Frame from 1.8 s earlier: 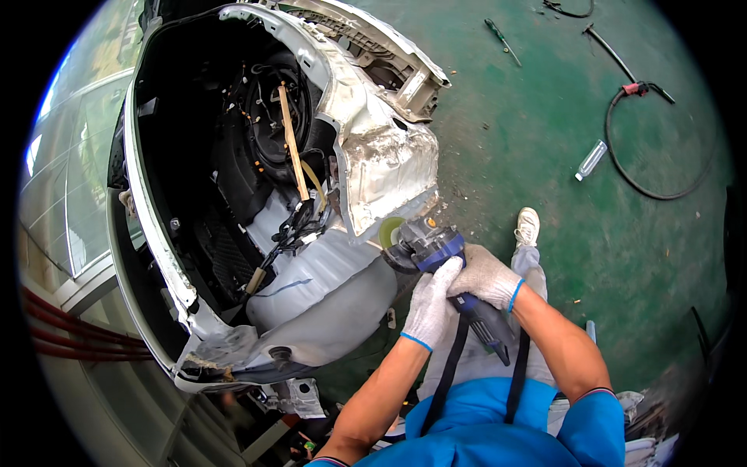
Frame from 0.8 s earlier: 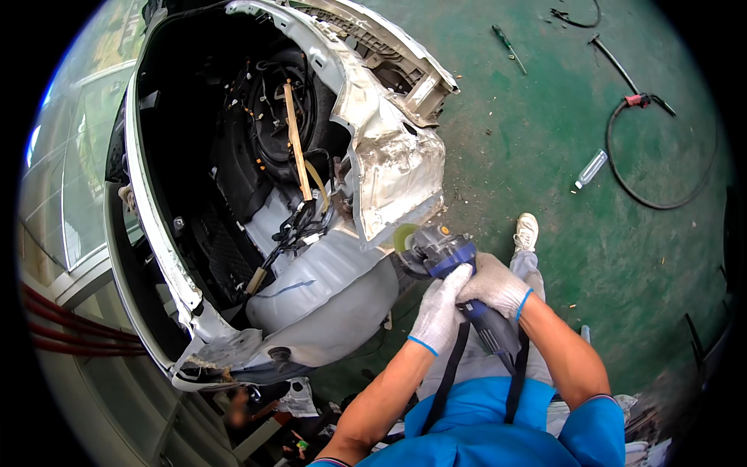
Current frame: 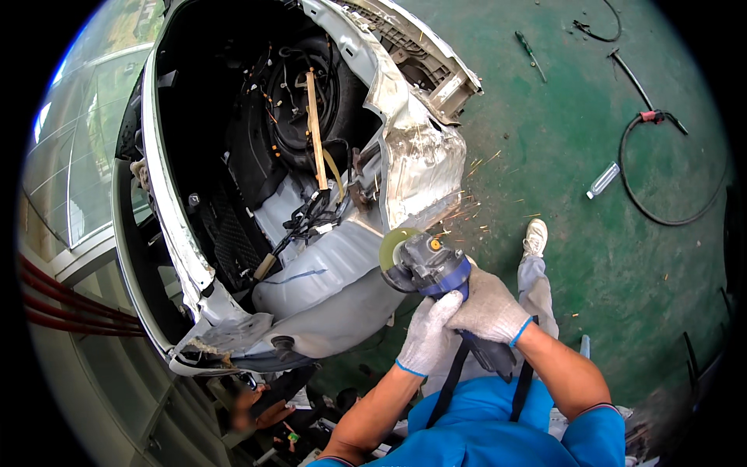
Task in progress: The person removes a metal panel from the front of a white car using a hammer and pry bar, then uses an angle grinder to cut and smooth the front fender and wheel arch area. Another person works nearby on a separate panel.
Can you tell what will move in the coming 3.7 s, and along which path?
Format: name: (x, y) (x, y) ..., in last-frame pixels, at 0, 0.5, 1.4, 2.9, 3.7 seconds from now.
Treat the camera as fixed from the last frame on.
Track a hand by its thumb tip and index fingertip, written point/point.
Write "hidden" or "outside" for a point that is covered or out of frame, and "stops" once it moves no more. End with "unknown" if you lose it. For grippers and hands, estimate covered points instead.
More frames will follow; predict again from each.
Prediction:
blue angle grinder: (444, 276) (468, 278) (467, 248) (474, 239) (478, 232)
left hand: (452, 294)/(460, 278) (477, 290)/(485, 282) (477, 254)/(483, 255) (482, 245)/(485, 245) (486, 235)/(488, 239)
right hand: (444, 319)/(451, 274) (463, 315)/(468, 278) (466, 284)/(461, 260) (472, 270)/(469, 255) (478, 257)/(474, 254)

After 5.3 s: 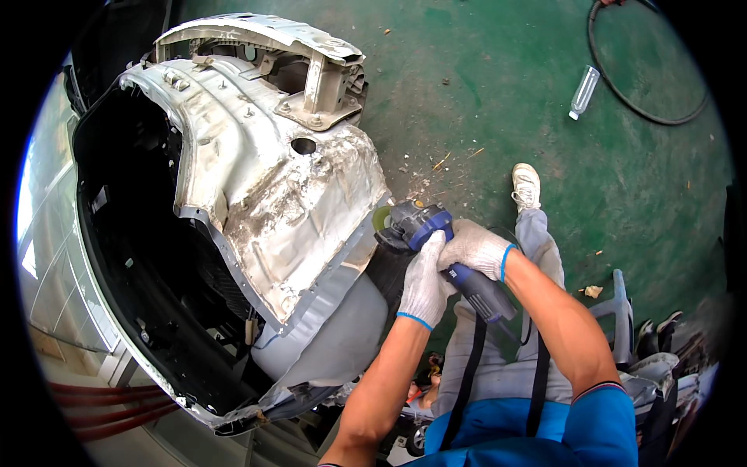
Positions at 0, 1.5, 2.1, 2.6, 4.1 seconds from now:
blue angle grinder: (431, 229) (409, 294) (343, 264) (334, 251) (339, 247)
left hand: (436, 232)/(447, 230) (422, 325)/(440, 282) (367, 302)/(386, 252) (347, 288)/(373, 243) (354, 279)/(372, 237)
right hand: (436, 265)/(435, 254) (402, 352)/(410, 297) (350, 312)/(367, 254) (348, 292)/(369, 232) (347, 285)/(371, 228)

